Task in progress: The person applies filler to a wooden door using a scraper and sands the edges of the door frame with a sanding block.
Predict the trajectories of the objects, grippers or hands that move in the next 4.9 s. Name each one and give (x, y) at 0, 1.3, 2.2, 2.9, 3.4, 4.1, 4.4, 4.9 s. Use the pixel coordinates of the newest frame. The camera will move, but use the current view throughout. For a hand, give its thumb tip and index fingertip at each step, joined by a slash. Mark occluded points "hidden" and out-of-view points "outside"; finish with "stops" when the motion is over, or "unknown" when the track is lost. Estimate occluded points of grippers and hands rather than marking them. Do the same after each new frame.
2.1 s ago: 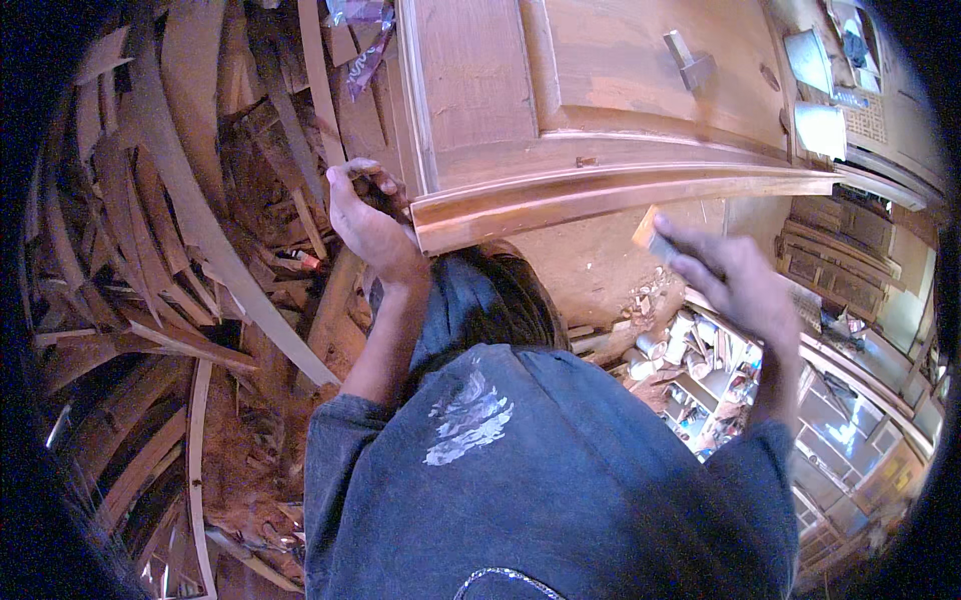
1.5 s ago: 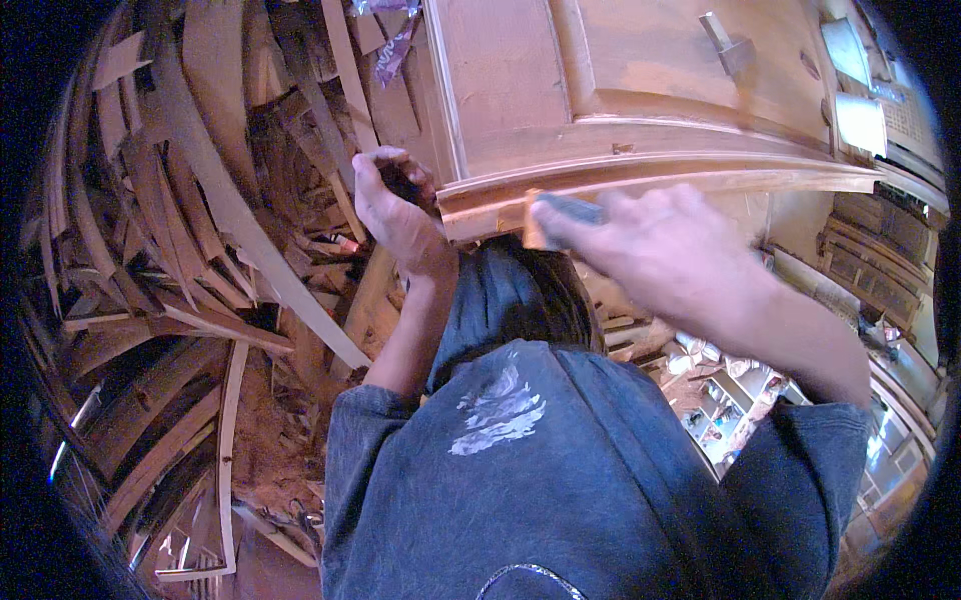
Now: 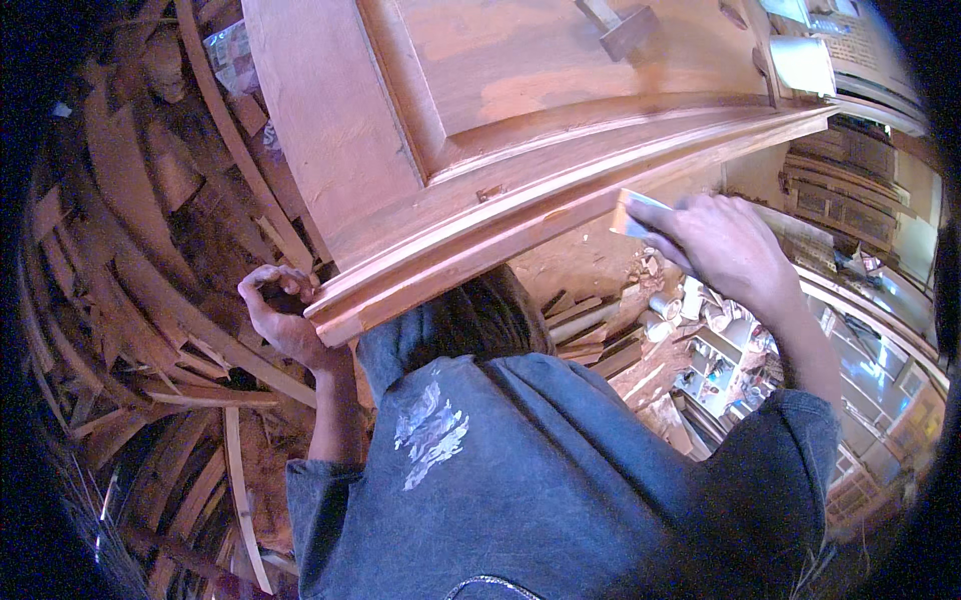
metal putty scraper with grey handle: (649, 220) (573, 266) (613, 237) (628, 219) (572, 206) (645, 181) (658, 178) (678, 110)
left hand: (246, 280)/(272, 277) (246, 278)/(275, 276) (246, 276)/(274, 274) (239, 299)/(268, 283) (233, 302)/(256, 292) (232, 302)/(260, 287) (235, 284)/(266, 266) (243, 267)/(275, 248)
right hand: (654, 242)/(632, 198) (566, 291)/(568, 244) (638, 262)/(602, 223) (655, 235)/(617, 199) (609, 185)/(574, 190) (681, 168)/(643, 170) (686, 190)/(650, 171) (629, 174)/(638, 176)

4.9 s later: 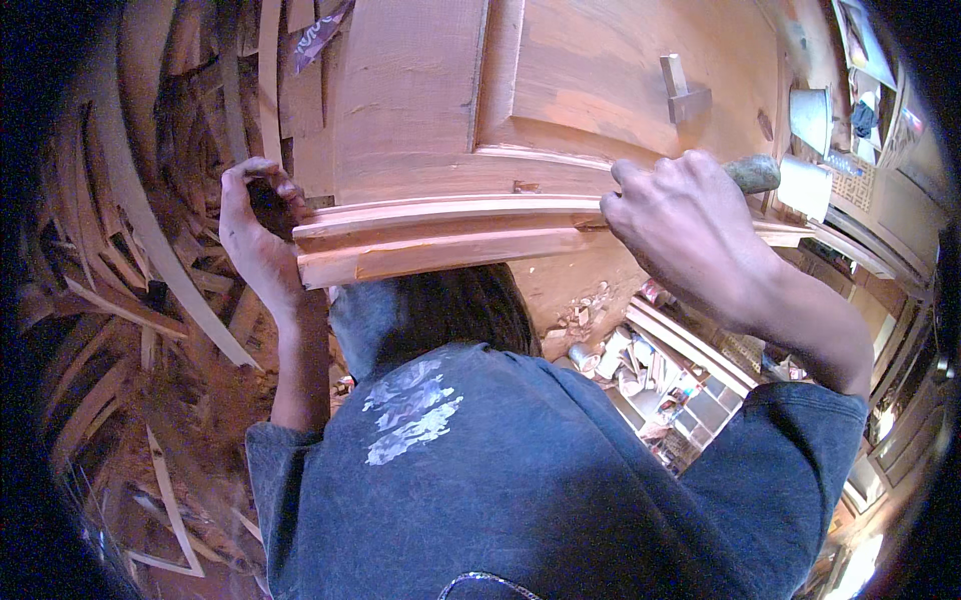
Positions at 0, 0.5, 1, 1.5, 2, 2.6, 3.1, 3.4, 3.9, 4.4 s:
metal putty scraper with grey handle: (706, 183) (710, 212) (732, 281) (730, 208) (718, 221) (606, 242) (582, 244) (509, 257) (570, 242) (583, 242)
left hand: (224, 171)/(266, 164) (240, 167)/(288, 160) (253, 169)/(297, 167) (275, 140)/(321, 146) (273, 146)/(313, 151) (327, 140)/(368, 152) (383, 124)/(422, 146) (387, 123)/(425, 145) (385, 126)/(419, 148) (378, 124)/(416, 145)
right hand: (643, 221)/(648, 225) (646, 240)/(650, 230) (679, 294)/(675, 280) (675, 214)/(674, 215) (663, 231)/(660, 220) (604, 249)/(612, 225) (576, 245)/(583, 220) (509, 258)/(518, 226) (566, 229)/(584, 222) (583, 252)/(590, 232)

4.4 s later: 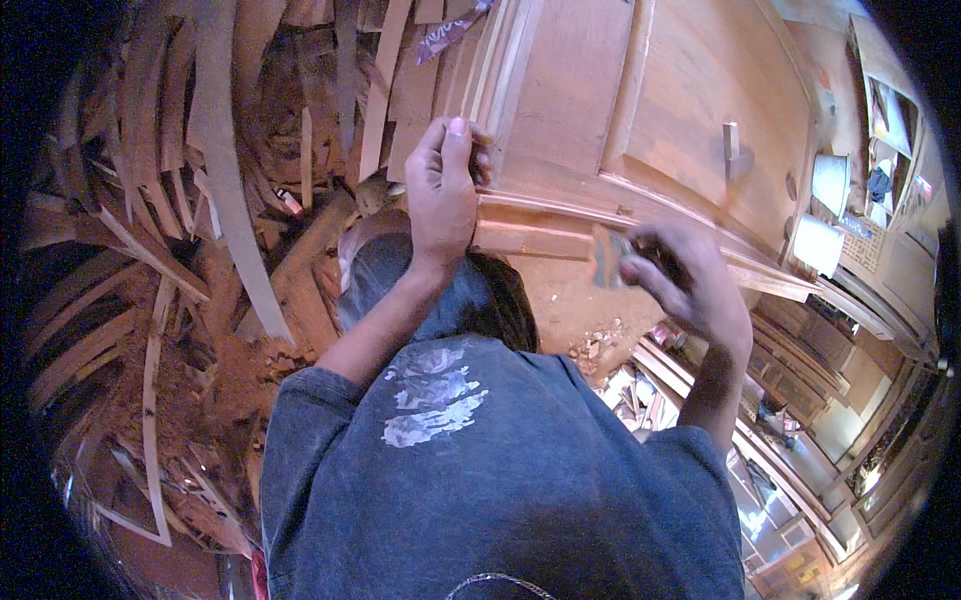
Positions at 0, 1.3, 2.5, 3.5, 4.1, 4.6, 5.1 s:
metal putty scraper with grey handle: (625, 259) (555, 246) (546, 282) (565, 232) (522, 257) (519, 244) (568, 261)
left hand: (456, 117)/(486, 144) (441, 244)/(461, 207) (474, 225)/(460, 160) (505, 236)/(512, 174) (497, 233)/(512, 173) (488, 229)/(510, 171) (489, 228)/(508, 168)
right hand: (624, 267)/(631, 251) (556, 239)/(584, 223) (542, 301)/(553, 257) (550, 253)/(578, 212) (512, 265)/(537, 241) (506, 249)/(527, 233) (554, 280)/(574, 244)

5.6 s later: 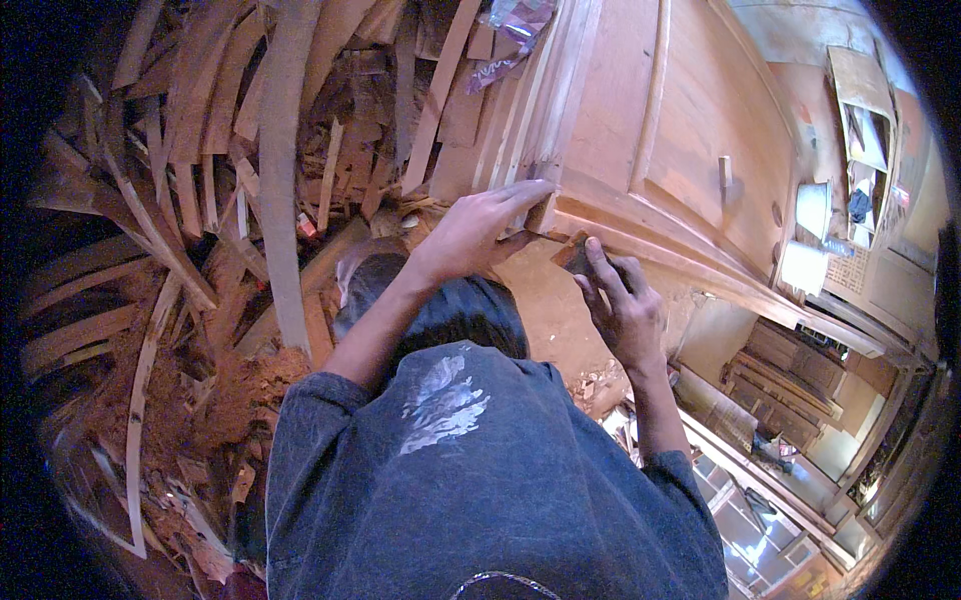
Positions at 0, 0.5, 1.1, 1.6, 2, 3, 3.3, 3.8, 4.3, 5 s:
metal putty scraper with grey handle: (580, 259) (576, 258) (562, 252) (588, 261) (580, 243) (574, 239) (580, 242) (590, 240) (605, 283) (561, 254)
right hand: (577, 281)/(587, 239) (577, 281)/(582, 241) (571, 274)/(574, 233) (594, 281)/(598, 238) (590, 269)/(585, 219) (584, 266)/(583, 218) (581, 268)/(585, 220) (589, 262)/(596, 214) (585, 297)/(592, 255) (566, 252)/(573, 260)

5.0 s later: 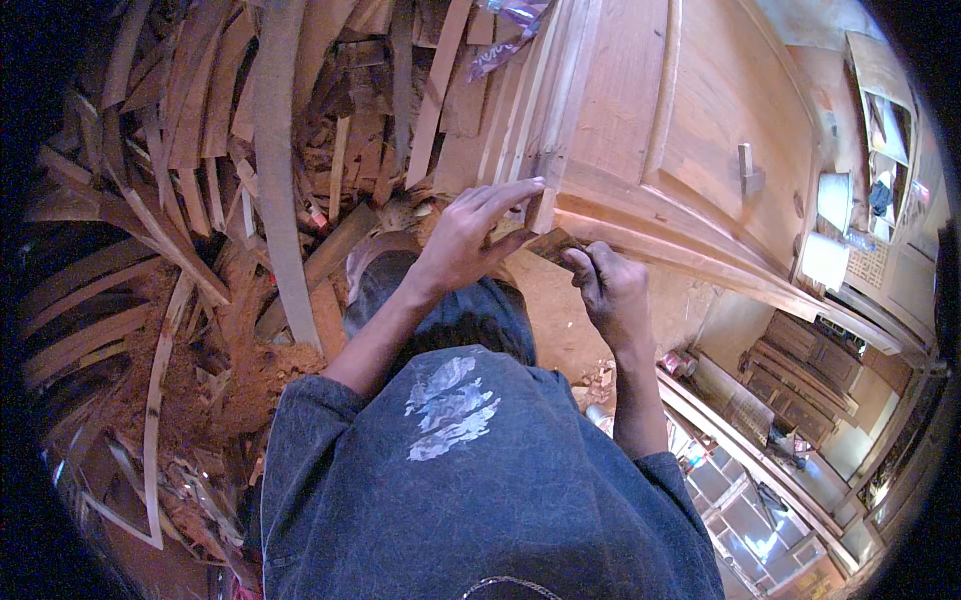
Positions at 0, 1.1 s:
metal putty scraper with grey handle: (565, 252) (589, 247)
right hand: (569, 251)/(577, 259) (578, 233)/(612, 239)

